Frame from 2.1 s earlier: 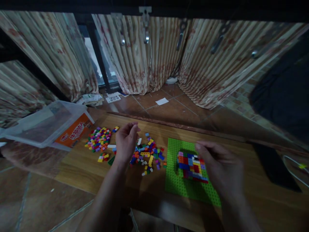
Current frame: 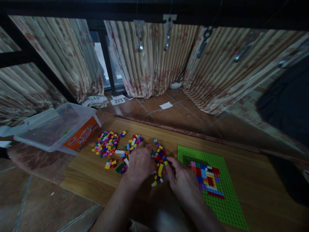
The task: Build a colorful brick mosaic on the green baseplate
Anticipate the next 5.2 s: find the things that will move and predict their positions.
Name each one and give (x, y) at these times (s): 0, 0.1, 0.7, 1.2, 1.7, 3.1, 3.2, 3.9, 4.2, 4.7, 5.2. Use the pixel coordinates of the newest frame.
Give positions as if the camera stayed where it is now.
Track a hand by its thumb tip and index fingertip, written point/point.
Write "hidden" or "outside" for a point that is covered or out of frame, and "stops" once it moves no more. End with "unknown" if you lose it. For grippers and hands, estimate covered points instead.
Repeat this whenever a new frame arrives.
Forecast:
long light blue brick: hidden hidden (147, 149) (187, 168) (219, 173) (212, 172) (215, 174) (161, 186) (158, 194) stops
narrow yellow brick: hidden hidden (166, 171) (166, 171) (166, 171) (166, 171) (166, 171) (166, 171) (166, 171) (173, 166) (188, 174)
left hand: (148, 157)/(150, 154) (148, 156)/(150, 154) (151, 152)/(153, 152) (182, 167)/(180, 170) (197, 161)/(196, 156) (202, 163)/(206, 162) (201, 163)/(206, 161) (155, 142)/(156, 141) (152, 143)/(156, 143) (165, 148)/(167, 147) (197, 173)/(195, 171)
right hand: (169, 166)/(165, 159) (168, 167)/(165, 160) (170, 163)/(166, 158) (185, 169)/(181, 169) (227, 176)/(222, 174) (220, 176)/(218, 177) (220, 176)/(219, 178) (168, 191)/(166, 196) (167, 178)/(163, 176) (173, 174)/(172, 161) (184, 180)/(185, 163)

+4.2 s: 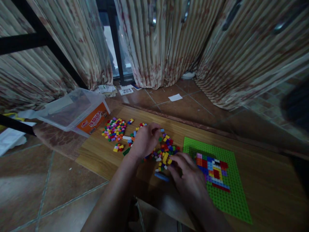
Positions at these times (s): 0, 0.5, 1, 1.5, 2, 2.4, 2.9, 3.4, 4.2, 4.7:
narrow yellow brick: (169, 161) (178, 154) (193, 163) (222, 167) (215, 165) stops
left hand: (159, 132)/(163, 132) (172, 137)/(174, 135) (204, 163)/(202, 161) (203, 152)/(200, 148) (205, 156)/(203, 151) (204, 156)/(203, 152) (203, 157)/(204, 154) (200, 160)/(205, 155) (201, 160)/(205, 155) (209, 161)/(212, 154)
right hand: (171, 165)/(168, 163) (178, 161)/(178, 149) (189, 168)/(191, 153) (223, 172)/(221, 158) (217, 172)/(215, 157) (221, 172)/(219, 159) (218, 168)/(214, 161) (215, 166)/(213, 165) (218, 165)/(215, 166) (260, 156)/(252, 158)

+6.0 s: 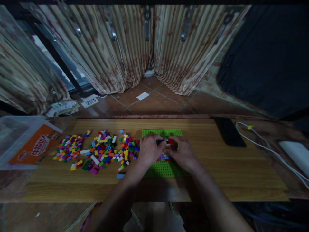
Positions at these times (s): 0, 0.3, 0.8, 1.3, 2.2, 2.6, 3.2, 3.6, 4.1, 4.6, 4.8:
dark blue brick: hidden hidden hidden (136, 151) (175, 130) (176, 138) (166, 140) (132, 171) (131, 167) stops
left hand: (164, 142)/(163, 141) (162, 141)/(163, 141) (122, 128)/(127, 129) (116, 132)/(121, 133) (139, 136)/(142, 136) (147, 139)/(150, 138) (123, 129)/(125, 128) (122, 134)/(125, 132) (119, 135)/(123, 134) (122, 134)/(125, 136) (124, 135)/(127, 136)
right hand: (166, 150)/(168, 139) (165, 150)/(168, 139) (148, 146)/(146, 145) (137, 152)/(135, 151) (178, 131)/(176, 129) (175, 142)/(176, 137) (166, 142)/(168, 140) (135, 169)/(132, 173) (138, 150)/(136, 151) (136, 149)/(134, 148) (136, 148)/(134, 147)

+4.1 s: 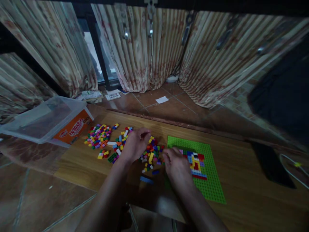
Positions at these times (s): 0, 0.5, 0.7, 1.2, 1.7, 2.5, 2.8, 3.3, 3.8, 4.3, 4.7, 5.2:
small purple brick: hidden hidden hidden (165, 146) (177, 148) (197, 156) (195, 155) (195, 156) (195, 156) hidden hidden hidden
left hand: (150, 134)/(153, 134) (154, 135)/(155, 137) (156, 136)/(156, 138) (168, 143)/(167, 142) (179, 146)/(175, 142) (183, 153)/(183, 150) (182, 155)/(184, 150) (181, 156)/(184, 152) (181, 156)/(185, 153) (180, 153)/(181, 149) (161, 138)/(163, 136) (155, 134)/(158, 133)
right hand: (165, 154)/(161, 155) (161, 152)/(159, 151) (162, 152)/(158, 150) (167, 149)/(162, 149) (176, 151)/(174, 149) (198, 158)/(196, 157) (195, 158)/(195, 157) (195, 158)/(196, 159) (195, 157)/(195, 160) (217, 147)/(217, 146) (179, 165)/(176, 164) (164, 162)/(161, 164)

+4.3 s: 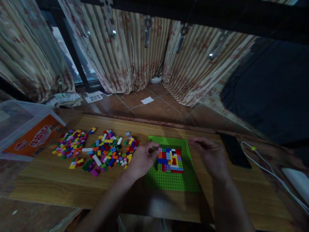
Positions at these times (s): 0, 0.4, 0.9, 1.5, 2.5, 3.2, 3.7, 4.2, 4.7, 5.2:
small dark brick: hidden hidden hidden (133, 166) (176, 152) (173, 152) (173, 153) (176, 151) hidden hidden
left hand: (158, 151)/(160, 148) (139, 139)/(142, 137) (132, 136)/(136, 134) (133, 138)/(137, 136) (151, 149)/(154, 148) (155, 151)/(158, 150) (158, 155)/(162, 151) (158, 156)/(162, 151) (130, 133)/(131, 131) (122, 132)/(124, 131)
right hand: (189, 142)/(189, 141) (154, 164)/(152, 163) (143, 163)/(140, 166) (136, 164)/(132, 167) (179, 154)/(176, 148) (175, 154)/(172, 149) (174, 154)/(174, 156) (178, 151)/(178, 151) (176, 141)/(175, 141) (140, 165)/(135, 167)

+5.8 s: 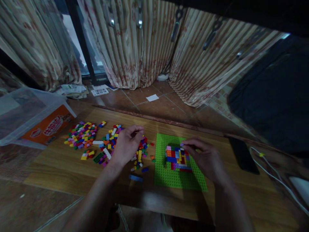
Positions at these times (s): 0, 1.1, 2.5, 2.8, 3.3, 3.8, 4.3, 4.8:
long light blue brick: (136, 178) (136, 178) (136, 178) (136, 178) (136, 178) (136, 178) (130, 180) (159, 158)
small pink-purple brick: (182, 146) (182, 154) hidden hidden hidden hidden hidden hidden
left hand: (145, 132)/(146, 131) (159, 143)/(161, 138) (172, 154)/(173, 145) (172, 154)/(173, 144) (166, 147)/(168, 137) (133, 124)/(133, 122) (130, 125)/(131, 123) (145, 131)/(146, 128)
right hand: (182, 147)/(179, 146) (184, 154)/(183, 157) (199, 142)/(196, 142) (189, 146)/(187, 143) (192, 144)/(189, 146) (152, 161)/(148, 162) (135, 183)/(133, 181) (160, 162)/(158, 162)

